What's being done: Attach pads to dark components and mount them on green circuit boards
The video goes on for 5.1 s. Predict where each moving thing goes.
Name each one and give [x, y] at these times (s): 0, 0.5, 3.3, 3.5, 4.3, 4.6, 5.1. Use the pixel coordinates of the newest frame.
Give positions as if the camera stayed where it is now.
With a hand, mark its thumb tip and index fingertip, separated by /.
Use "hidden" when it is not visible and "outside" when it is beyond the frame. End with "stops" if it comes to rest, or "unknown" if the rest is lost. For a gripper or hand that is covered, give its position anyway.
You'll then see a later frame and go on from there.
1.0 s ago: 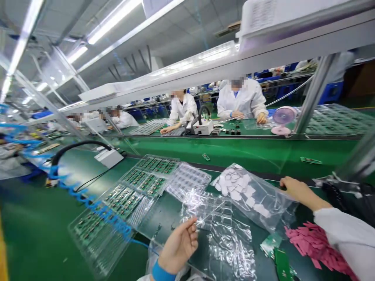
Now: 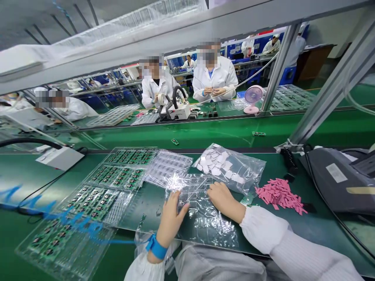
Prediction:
dark square display component: [309, 208] [309, 208] hidden [288, 236] [273, 236] [275, 236] [277, 237]
clear plastic frame: hidden hidden hidden [306, 276] [279, 262] [282, 260] [287, 257]
left hand: [187, 204]/[183, 193] [199, 208]/[189, 194] unknown
right hand: [208, 196]/[210, 197] [232, 187]/[231, 194] unknown

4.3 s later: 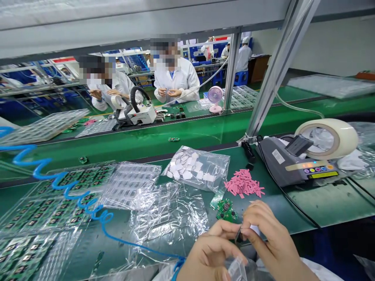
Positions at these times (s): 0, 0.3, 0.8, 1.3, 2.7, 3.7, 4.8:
dark square display component: [239, 233] [241, 230] [248, 226] [242, 209] [267, 231] [269, 223] [257, 210]
clear plastic frame: [237, 271] [240, 266] [245, 259] [234, 231] [245, 253] [265, 262] [249, 232]
left hand: [234, 278]/[249, 263] [238, 277]/[252, 261] [242, 261]/[254, 252] [223, 218]/[236, 222] [233, 243]/[257, 249] [265, 280]/[274, 255] [242, 224]/[253, 225]
right hand: [243, 228]/[246, 237] [245, 225]/[248, 236] [252, 222]/[251, 230] [262, 223]/[263, 235] [282, 260]/[262, 227] [276, 220]/[270, 231] [258, 224]/[254, 206]

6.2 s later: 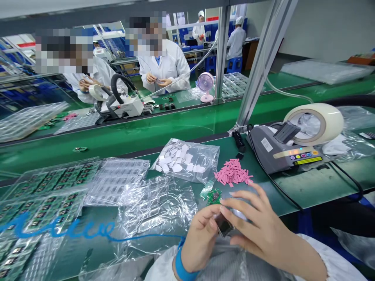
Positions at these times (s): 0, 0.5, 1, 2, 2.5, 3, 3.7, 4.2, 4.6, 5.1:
dark square display component: [224, 224] [188, 209] [194, 205] [223, 236] [209, 230] [196, 224] [218, 219] [231, 225] [231, 229] [228, 230]
clear plastic frame: [224, 226] [188, 210] [194, 206] [223, 238] [209, 231] [196, 224] [218, 219] [232, 227] [231, 230] [228, 230]
white pad: hidden hidden hidden [231, 224] [217, 217] [203, 210] [224, 203] [233, 203] [232, 204] [237, 216]
pink strip: hidden hidden hidden hidden hidden hidden hidden [234, 217] [225, 218] [224, 218]
left hand: [215, 220]/[228, 211] [178, 206]/[188, 197] [184, 201]/[193, 195] [214, 230]/[231, 223] unknown
right hand: [230, 239]/[220, 212] [219, 209]/[223, 203] [217, 193]/[214, 189] [224, 208]/[222, 212] unknown

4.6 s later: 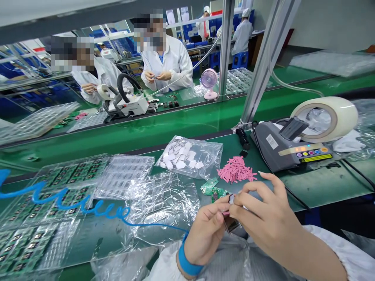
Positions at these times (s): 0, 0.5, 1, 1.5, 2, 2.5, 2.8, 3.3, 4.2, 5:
dark square display component: [231, 223] [228, 224] [224, 218] [228, 217] hidden hidden hidden hidden [233, 214] [212, 201]
clear plastic frame: [231, 225] [228, 225] [224, 218] [228, 217] hidden hidden hidden hidden [233, 215] [212, 201]
white pad: [233, 199] [238, 211] [235, 203] [256, 206] [240, 227] [233, 223] [231, 228] [246, 245] hidden hidden
pink strip: [226, 213] [224, 212] [222, 207] [225, 206] hidden hidden hidden [250, 232] [233, 206] [212, 193]
left hand: [227, 212]/[240, 215] [220, 212]/[237, 216] [216, 208]/[232, 208] [218, 204]/[235, 208] [235, 211]/[244, 216] [229, 209]/[239, 222] [228, 212]/[240, 225] [238, 224]/[250, 218] [232, 212]/[234, 218] [211, 202]/[209, 203]
right hand: [242, 203]/[232, 213] [236, 200]/[232, 208] [238, 199]/[231, 206] [262, 213]/[255, 207] [249, 227]/[238, 239] [240, 231]/[232, 235] [245, 239]/[226, 242] [258, 249]/[239, 229] [250, 212]/[248, 212] [308, 173]/[302, 175]

